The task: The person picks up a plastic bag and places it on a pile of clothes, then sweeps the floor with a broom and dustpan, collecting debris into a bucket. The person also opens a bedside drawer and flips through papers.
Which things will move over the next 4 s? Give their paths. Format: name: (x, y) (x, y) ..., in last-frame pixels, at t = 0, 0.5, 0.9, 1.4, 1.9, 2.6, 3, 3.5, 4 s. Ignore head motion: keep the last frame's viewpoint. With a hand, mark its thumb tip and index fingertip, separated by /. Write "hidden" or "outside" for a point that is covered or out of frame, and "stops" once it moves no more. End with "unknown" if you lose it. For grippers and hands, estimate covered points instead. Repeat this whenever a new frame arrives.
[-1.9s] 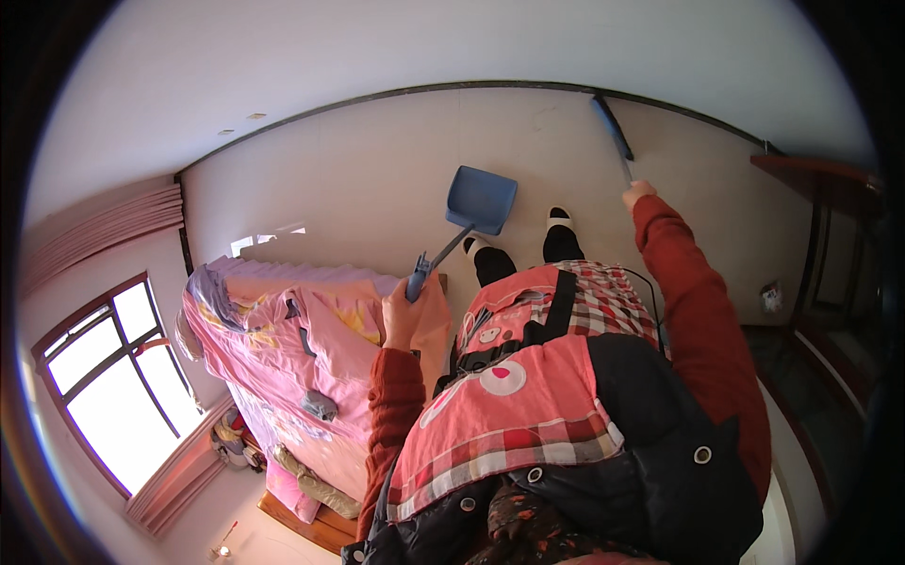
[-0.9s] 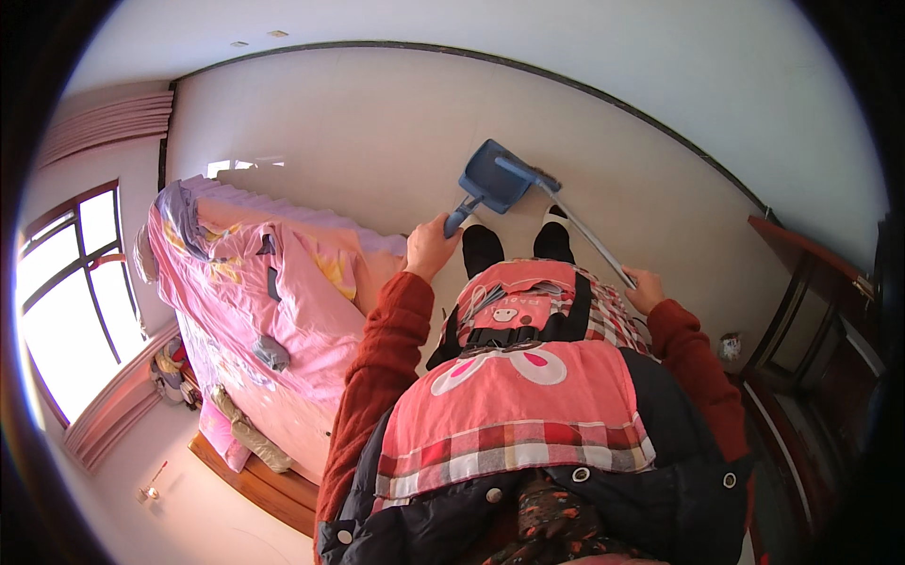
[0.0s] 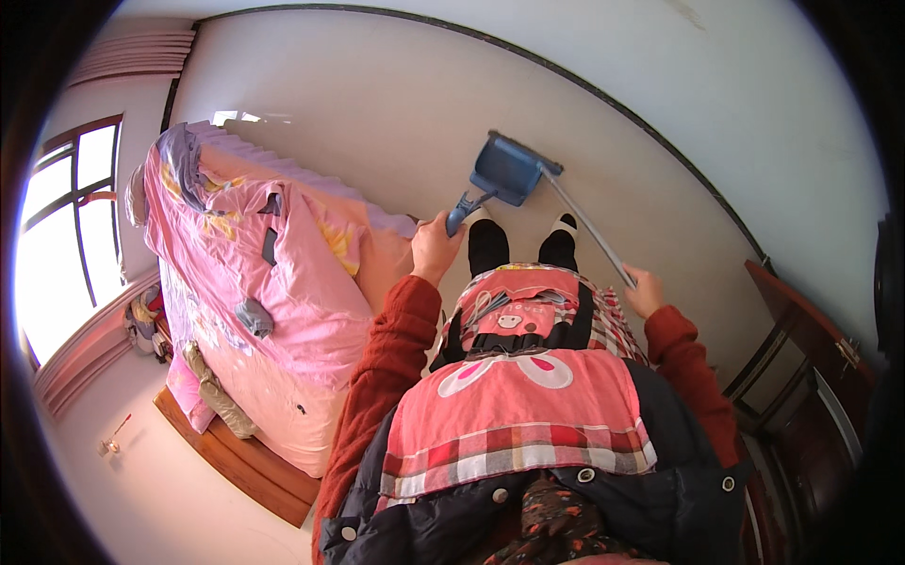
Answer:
blue long-handled dustpan: (505, 172) (472, 153) (467, 151) (469, 157) (467, 163) (462, 163) (462, 166) (463, 166) (431, 178)
blue broom with metal handle: (536, 162) (519, 117) (496, 177) (512, 193) (538, 195) (524, 203) (537, 210) (586, 188) (551, 185)
left hand: (464, 227)/(451, 225) (443, 212)/(431, 212) (447, 197)/(437, 197) (445, 197)/(435, 193) (442, 199)/(431, 199) (441, 201)/(430, 197) (439, 201)/(429, 198) (433, 203)/(422, 201) (359, 215)/(356, 207)
right hand: (628, 284)/(624, 261) (580, 207)/(576, 199) (588, 283)/(579, 265) (612, 300)/(600, 282) (638, 321)/(630, 295) (625, 306)/(613, 284) (633, 318)/(624, 296) (628, 295)/(632, 274) (565, 286)/(575, 265)

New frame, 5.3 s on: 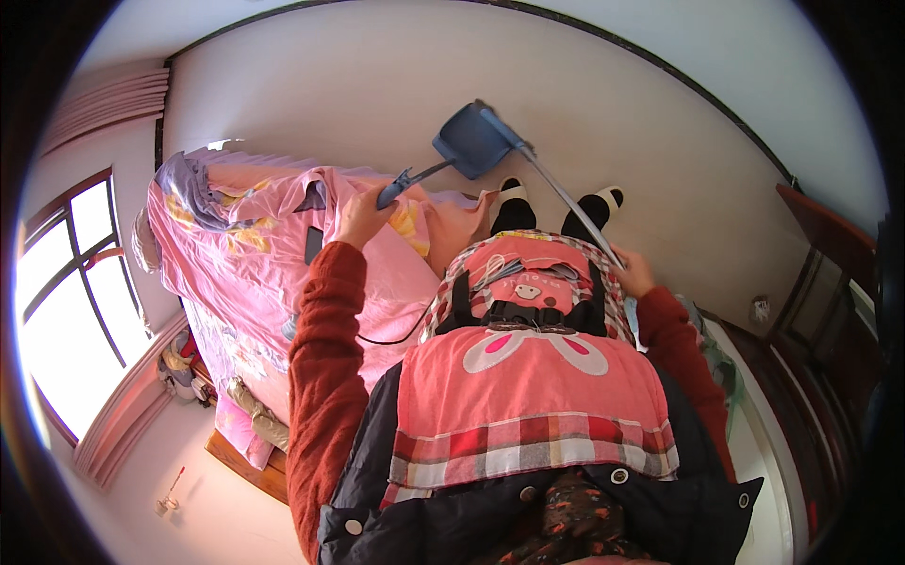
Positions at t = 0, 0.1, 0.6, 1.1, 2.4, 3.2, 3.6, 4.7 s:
blue long-handled dustpan: (468, 144) (469, 147) (461, 155) (511, 145) (716, 232) (640, 354) (661, 394) (688, 453)
blue broom with metal handle: (515, 140) (551, 141) (498, 161) (604, 151) (670, 309) (618, 399) (658, 423) (677, 451)
left hand: (396, 202)/(391, 192) (388, 208)/(383, 199) (386, 211)/(379, 204) (399, 203)/(389, 197) (579, 149)/(592, 122) (597, 283)/(620, 272) (629, 363)/(649, 354) (686, 433)/(702, 424)
right hand: (609, 267)/(610, 247) (617, 279)/(622, 257) (582, 257)/(577, 244) (616, 275)/(618, 259) (590, 359)/(594, 354) (551, 409)/(553, 405) (622, 415)/(620, 410) (611, 450)/(617, 444)

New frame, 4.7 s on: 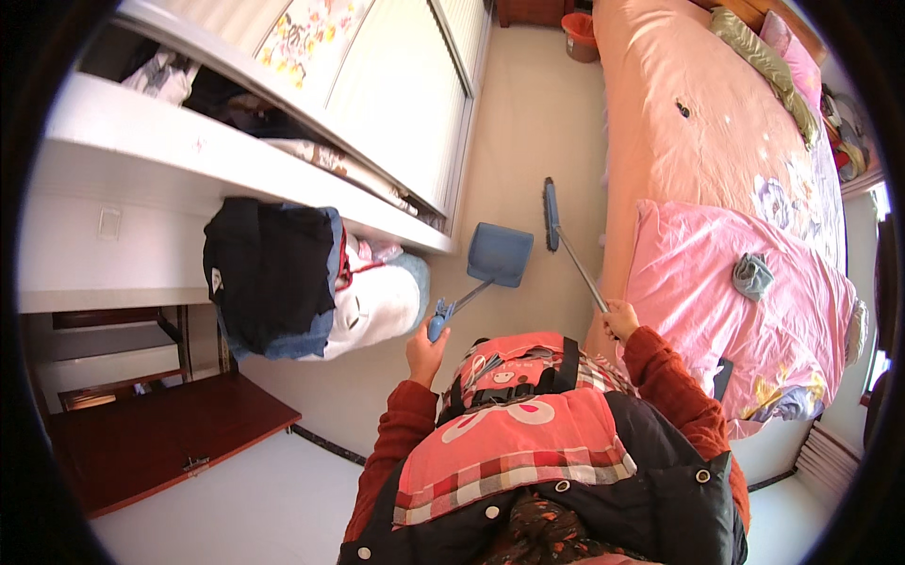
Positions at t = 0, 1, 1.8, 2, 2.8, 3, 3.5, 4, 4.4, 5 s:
blue long-handled dustpan: (499, 256) (515, 66) (505, 30) (502, 26) (505, 25) (505, 27) (503, 39) (504, 53) (508, 57) (530, 42)
blue broom with metal handle: (553, 220) (577, 64) (533, 6) (529, 7) (523, 33) (522, 18) (516, 53) (517, 47) (523, 58) (607, 34)
left hand: (447, 328)/(434, 316) (479, 103)/(465, 100) (497, 51)/(486, 51) (501, 46)/(489, 46) (508, 45)/(497, 44) (510, 49)/(498, 48) (513, 59)/(501, 60) (509, 79)/(497, 79) (512, 83)/(498, 82) (517, 62)/(501, 63)
right hand: (602, 316)/(602, 301) (617, 114)/(616, 115) (571, 24)/(570, 27) (563, 20)/(562, 21) (601, 23)/(591, 24) (596, 21)/(587, 20) (591, 39)/(584, 41) (580, 49)/(576, 50) (610, 49)/(599, 52) (637, 42)/(641, 40)

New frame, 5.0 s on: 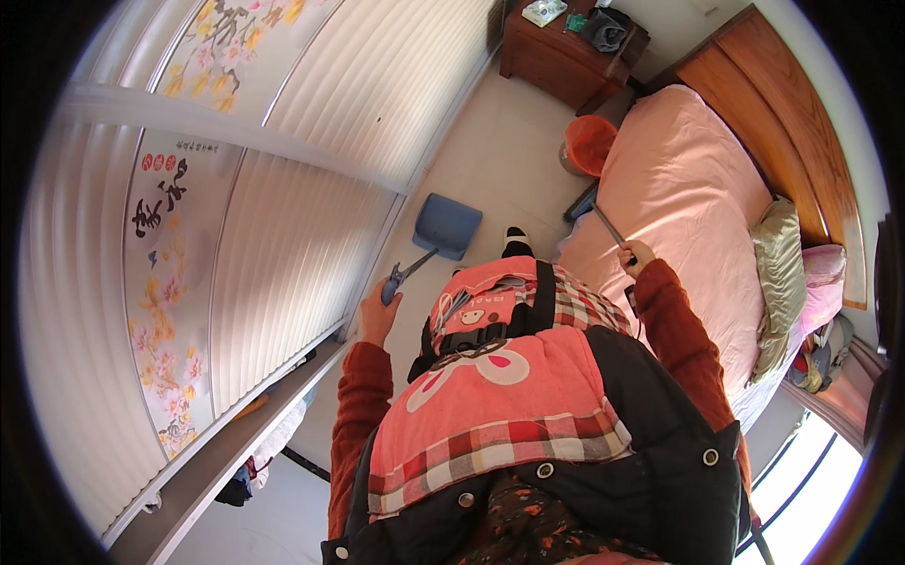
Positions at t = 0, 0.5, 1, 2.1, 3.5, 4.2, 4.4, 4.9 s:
blue long-handled dustpan: (447, 229) (452, 205) (443, 207) (512, 163) (514, 130) (510, 135) (508, 147) (417, 252)
blue broom with metal handle: (588, 205) (570, 173) (594, 170) (556, 196) (539, 201) (547, 203) (546, 203) (502, 212)
red-lined waste bucket: (588, 147) (543, 126) (487, 148) stops
left hand: (402, 293)/(387, 278) (420, 293)/(408, 275) (425, 299)/(413, 282) (363, 315)/(357, 316) (367, 290)/(389, 287) (348, 295)/(370, 288) (309, 337)/(323, 332) (391, 322)/(382, 314)
right hand: (620, 243)/(627, 244) (625, 241)/(626, 233) (600, 248)/(604, 241) (594, 259)/(591, 242) (591, 273)/(592, 264) (588, 271)/(591, 263) (588, 269)/(588, 261) (562, 242)/(561, 239)

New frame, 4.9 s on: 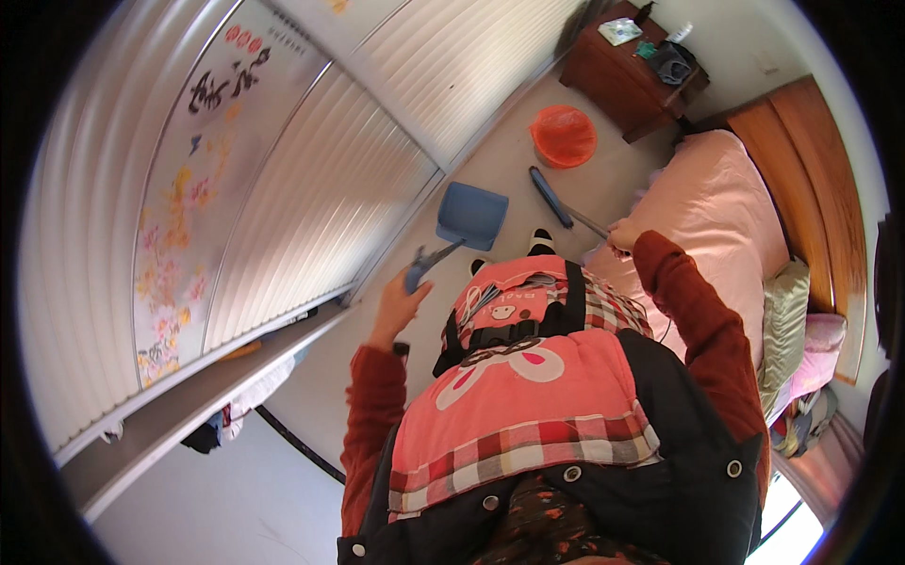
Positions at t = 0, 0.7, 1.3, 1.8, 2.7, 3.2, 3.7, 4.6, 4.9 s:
blue long-handled dustpan: (472, 218) (460, 222) (459, 226) (458, 228) (460, 218) (439, 266) (414, 335) (411, 358) (416, 369)
blue broom with metal handle: (556, 202) (528, 154) (495, 193) (472, 239) (460, 230) (441, 283) (420, 350) (425, 371) (433, 380)
left hand: (428, 285)/(417, 275) (459, 267)/(446, 252) (460, 268)/(447, 254) (474, 274)/(460, 258) (479, 287)/(464, 269) (424, 354)/(431, 362) (416, 391)/(426, 396) (438, 418)/(446, 419) (448, 426)/(456, 427)
right hand: (608, 244)/(608, 241) (550, 189)/(550, 193) (586, 250)/(574, 235) (553, 262)/(555, 264) (502, 258)/(507, 267) (616, 207)/(614, 213) (626, 180)/(624, 183) (567, 137)/(565, 143) (544, 136)/(543, 142)

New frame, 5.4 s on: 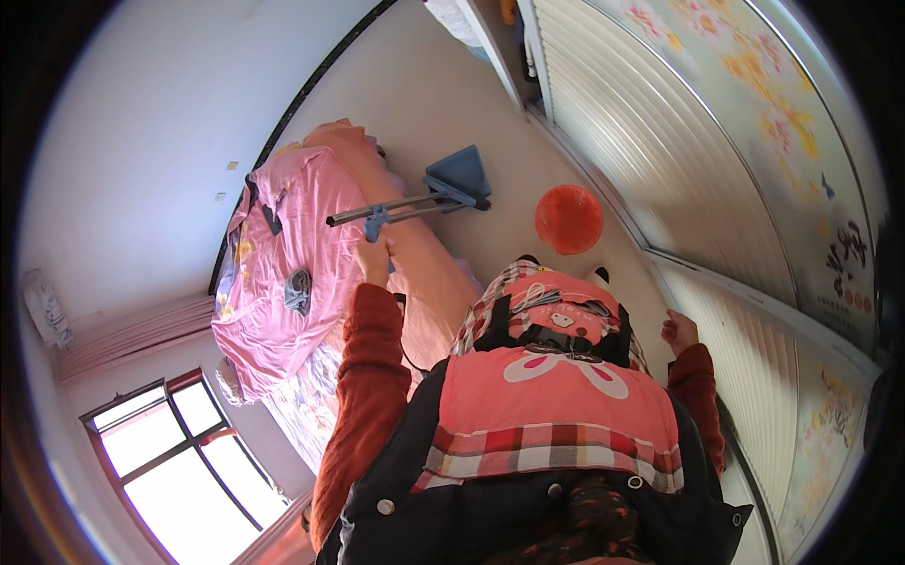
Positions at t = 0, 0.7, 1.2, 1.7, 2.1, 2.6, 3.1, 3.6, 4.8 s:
blue long-handled dustpan: (460, 175) (440, 211) (390, 152) (369, 98) (357, 62) (353, 42) (351, 33) (387, 15) outside
blue broom with metal handle: (448, 196) (428, 226) (383, 171) (364, 120) (350, 80) (344, 56) (342, 45) (374, 24) outside
left hand: (385, 224)/(386, 238) (395, 261)/(390, 257) (354, 219)/(353, 226) (323, 167)/(325, 179) (306, 120)/(306, 131) (308, 84)/(306, 93) (308, 70)/(307, 78) (333, 45)/(326, 54) (412, 4)/(426, 3)
right hand: (672, 311)/(667, 312) (628, 324)/(624, 319) (595, 259)/(592, 260) (556, 166)/(554, 172) (556, 154)/(554, 164) (505, 103)/(506, 113) (495, 79)/(496, 88) (439, 11)/(440, 18) outside

